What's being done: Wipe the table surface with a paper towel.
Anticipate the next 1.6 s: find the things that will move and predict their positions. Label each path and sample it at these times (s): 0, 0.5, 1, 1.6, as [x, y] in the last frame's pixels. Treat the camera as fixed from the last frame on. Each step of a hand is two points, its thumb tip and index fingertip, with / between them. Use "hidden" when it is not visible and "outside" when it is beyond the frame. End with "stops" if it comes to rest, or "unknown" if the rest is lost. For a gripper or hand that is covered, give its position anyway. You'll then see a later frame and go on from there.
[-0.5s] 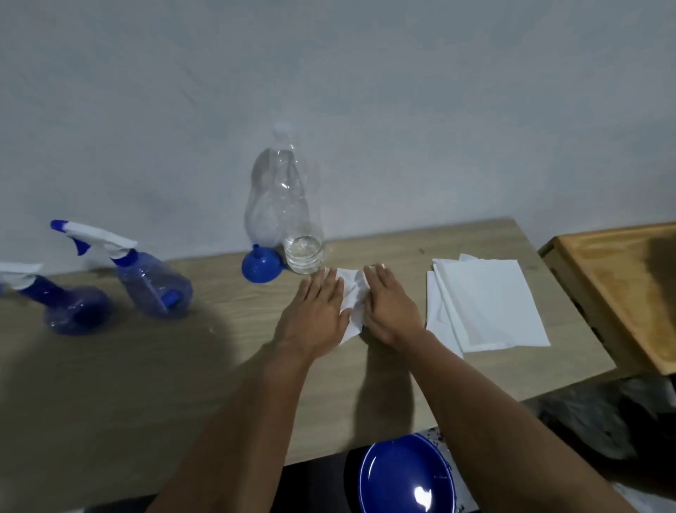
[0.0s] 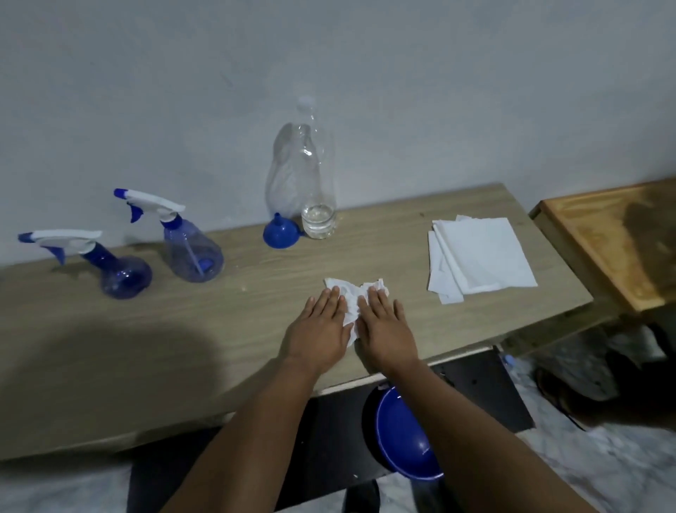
crumpled white paper towel: [354, 301] [406, 474] outside outside
left hand: [349, 323]/[341, 294] [393, 489]/[399, 467] outside outside
right hand: [360, 321]/[363, 294] [419, 494]/[409, 485] outside outside

